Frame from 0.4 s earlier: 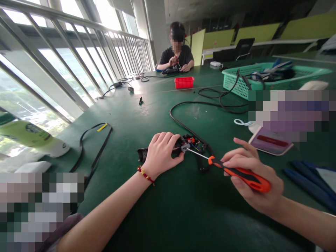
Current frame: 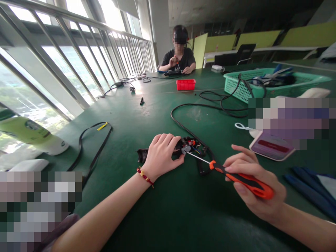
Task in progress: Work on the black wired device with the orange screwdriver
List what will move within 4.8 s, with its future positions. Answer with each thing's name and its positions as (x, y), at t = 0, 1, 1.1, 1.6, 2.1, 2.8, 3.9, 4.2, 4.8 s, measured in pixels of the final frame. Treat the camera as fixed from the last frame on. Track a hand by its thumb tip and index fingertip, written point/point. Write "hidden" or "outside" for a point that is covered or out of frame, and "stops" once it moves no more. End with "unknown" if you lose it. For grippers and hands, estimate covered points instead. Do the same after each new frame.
orange and black screwdriver: (230, 174) (220, 156) (220, 151) (217, 134) (205, 125) (206, 132) (213, 147) (207, 137) (201, 134)
right hand: (231, 181)/(228, 173) (234, 168)/(223, 154) (234, 157)/(221, 146) (234, 137)/(218, 132) (199, 121)/(195, 120) (218, 136)/(209, 134) (224, 143)/(214, 149) (213, 137)/(202, 134) (213, 134)/(204, 132)

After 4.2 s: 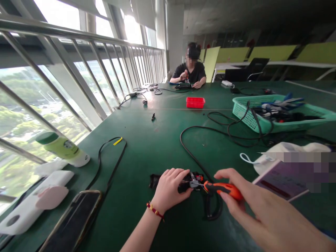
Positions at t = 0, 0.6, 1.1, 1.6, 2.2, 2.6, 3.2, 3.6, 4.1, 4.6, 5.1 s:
orange and black screwdriver: (216, 188) (211, 183) (213, 186) (217, 190) (213, 182) (215, 180) (215, 187) (215, 188) (213, 184) (215, 185) (215, 188)
right hand: (222, 191)/(212, 182) (222, 186)/(214, 181) (219, 181)/(215, 190) (222, 190)/(221, 196) (218, 189)/(212, 185) (223, 182)/(211, 170) (219, 187)/(208, 176) (218, 190)/(205, 171) (219, 188)/(212, 173) (218, 187)/(211, 185) (213, 189)/(210, 188)

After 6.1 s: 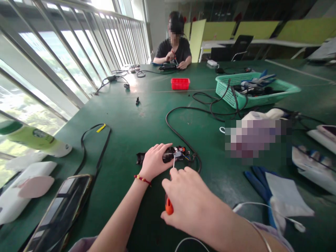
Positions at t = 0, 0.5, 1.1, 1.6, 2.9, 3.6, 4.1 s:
orange and black screwdriver: (170, 193) (152, 214) (153, 216) (153, 214) (152, 211) (193, 165) hidden
black wired device: (167, 155) (165, 156) (102, 152) (101, 154) (171, 149) stops
left hand: (174, 158)/(172, 146) (171, 160)/(166, 155) (109, 152)/(98, 147) (107, 152)/(101, 148) (119, 160)/(129, 151) (132, 159)/(133, 161) (180, 148)/(182, 149)
right hand: (163, 215)/(170, 197) (145, 250)/(147, 227) (153, 249)/(151, 229) (154, 247)/(150, 227) (154, 243)/(149, 225) (181, 186)/(182, 180) unknown

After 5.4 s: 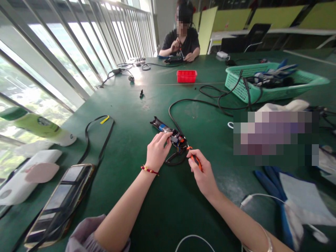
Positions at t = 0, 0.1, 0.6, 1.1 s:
left hand: (169, 139)/(173, 135) (169, 139)/(173, 137) (171, 139)/(173, 136) (176, 143)/(177, 144)

